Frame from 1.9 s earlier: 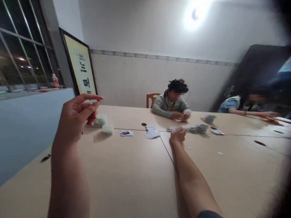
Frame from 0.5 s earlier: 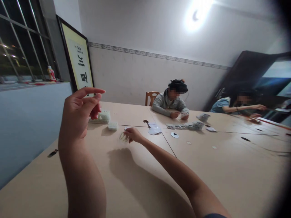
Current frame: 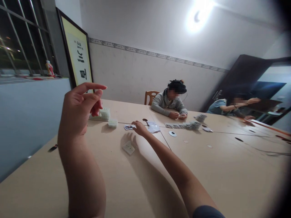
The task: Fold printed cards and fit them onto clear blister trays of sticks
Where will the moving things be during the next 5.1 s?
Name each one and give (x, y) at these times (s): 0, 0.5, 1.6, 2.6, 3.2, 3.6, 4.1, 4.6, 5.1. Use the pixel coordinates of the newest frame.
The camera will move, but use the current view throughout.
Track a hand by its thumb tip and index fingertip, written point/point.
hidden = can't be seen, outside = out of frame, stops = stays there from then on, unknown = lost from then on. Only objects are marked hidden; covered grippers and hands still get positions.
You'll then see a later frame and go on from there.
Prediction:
dark printed card label: (129, 127) (129, 127) (137, 122) (133, 109) (144, 112) (149, 111) (156, 108) (159, 110) (159, 110)
left hand: (104, 93)/(106, 89) (109, 93)/(111, 90) (124, 99)/(125, 97) (135, 106)/(132, 104) (144, 108)/(143, 105) (146, 108)/(146, 98) (151, 111)/(154, 112) (152, 114)/(159, 115) (154, 114)/(160, 115)
right hand: (131, 129)/(131, 125) (130, 131)/(131, 127) (134, 122)/(135, 120) (147, 104)/(147, 100) (150, 117)/(152, 121) (152, 115)/(155, 119) (155, 112)/(153, 113) (154, 115)/(155, 116) (155, 114)/(155, 116)

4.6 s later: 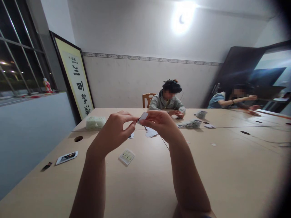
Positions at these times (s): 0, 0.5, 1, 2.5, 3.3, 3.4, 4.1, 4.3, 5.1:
left hand: (136, 122)/(144, 121) (138, 121)/(145, 121) (137, 121)/(146, 122) (139, 121)/(140, 122) (136, 120)/(136, 124) (136, 120)/(136, 123) (141, 119)/(138, 121) (140, 118)/(138, 121) (137, 118)/(136, 122)
right hand: (137, 122)/(139, 123) (138, 122)/(140, 123) (138, 123)/(140, 124) (139, 123)/(142, 126) (140, 122)/(146, 127) (140, 122)/(146, 127) (140, 123)/(145, 128) stops

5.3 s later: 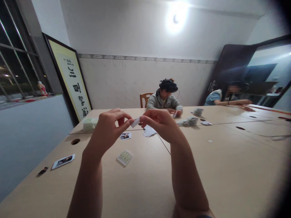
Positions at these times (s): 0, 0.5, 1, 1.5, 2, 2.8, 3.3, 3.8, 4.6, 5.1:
dark printed card label: (135, 122) (134, 117) (134, 116) (133, 119) (133, 121) (132, 123) (131, 119) stops
white backing sheet: hidden hidden hidden hidden hidden (142, 125) (143, 121) (143, 123) (146, 118) (148, 117)
left hand: (133, 120)/(133, 122) (130, 120)/(133, 121) (134, 119)/(132, 123) (135, 124)/(128, 129) (136, 126)/(131, 130) (133, 125)/(127, 129) (129, 120)/(125, 124) (127, 119)/(124, 122) (127, 120)/(123, 122) (123, 119)/(120, 120)
right hand: (137, 118)/(142, 126) (139, 121)/(142, 126) (137, 121)/(140, 126) (136, 126)/(139, 131) (136, 127)/(140, 132) (145, 123)/(149, 127) (148, 118)/(152, 122) (144, 126)/(149, 124) (148, 118)/(157, 117) (151, 117)/(160, 118)

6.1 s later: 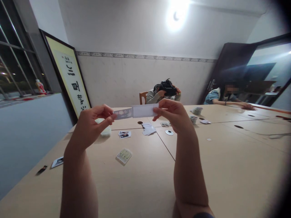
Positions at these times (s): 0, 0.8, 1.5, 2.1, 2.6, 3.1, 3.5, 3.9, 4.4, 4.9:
dark printed card label: (123, 113) (119, 119) (123, 123) (122, 121) (122, 120) (114, 116) stops
white backing sheet: (145, 110) (125, 119) (134, 125) (138, 122) (142, 119) (144, 113) (147, 131) (147, 131) hidden hidden
left hand: (116, 116)/(114, 119) (121, 120)/(119, 122) (122, 122)/(124, 124) (120, 121)/(119, 121) (116, 121)/(113, 122) (114, 118)/(113, 116) (115, 118)/(114, 116) stops
right hand: (151, 110)/(159, 112) (142, 126)/(140, 120) (134, 124)/(133, 128) (142, 121)/(146, 124) (149, 114)/(151, 116) (149, 112)/(149, 113) (147, 128)/(149, 126) (145, 132)/(146, 128) (145, 133)/(143, 131) (144, 130)/(153, 123)

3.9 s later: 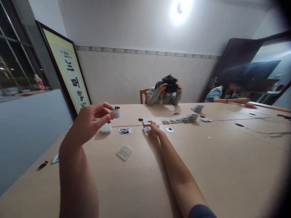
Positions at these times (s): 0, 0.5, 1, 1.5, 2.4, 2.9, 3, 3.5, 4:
dark printed card label: (116, 112) (116, 113) (117, 113) (118, 113) (118, 113) (123, 112) (123, 112) (126, 109) (130, 112)
left hand: (116, 114)/(115, 113) (117, 115)/(115, 113) (118, 114)/(116, 114) (119, 114)/(117, 114) (119, 115)/(117, 114) (123, 114)/(126, 112) (123, 114)/(127, 110) (128, 113)/(130, 108) (134, 115)/(136, 109)
right hand: (145, 129)/(146, 125) (145, 130)/(144, 128) (145, 127)/(153, 120) (146, 127)/(153, 121) (150, 123)/(156, 120) (133, 106)/(134, 108) (129, 108)/(130, 110) (128, 107)/(130, 108) (133, 106)/(134, 109)

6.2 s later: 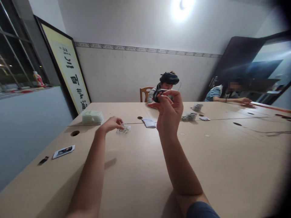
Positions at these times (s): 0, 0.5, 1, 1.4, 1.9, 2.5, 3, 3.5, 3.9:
clear blister tray of sticks: (123, 130) (128, 106) (135, 114) (131, 117) (130, 118) (130, 116) (132, 116) (133, 115) (137, 115)
dark printed card label: (159, 94) (149, 90) (143, 94) (141, 95) (142, 96) (143, 96) (146, 96) (148, 96) (151, 95)
left hand: (126, 127)/(124, 127) (125, 105)/(119, 103) (134, 114)/(127, 112) (136, 109)/(131, 106) (134, 105)/(129, 107) (133, 105)/(131, 105) (135, 106)/(130, 108) (137, 106)/(135, 103) (142, 110)/(141, 103)
right hand: (160, 96)/(165, 97) (139, 102)/(141, 95) (136, 104)/(136, 105) (133, 107)/(129, 107) (133, 109)/(130, 106) (134, 108)/(132, 105) (135, 109)/(133, 107) (137, 107)/(136, 104) (143, 105)/(141, 102)

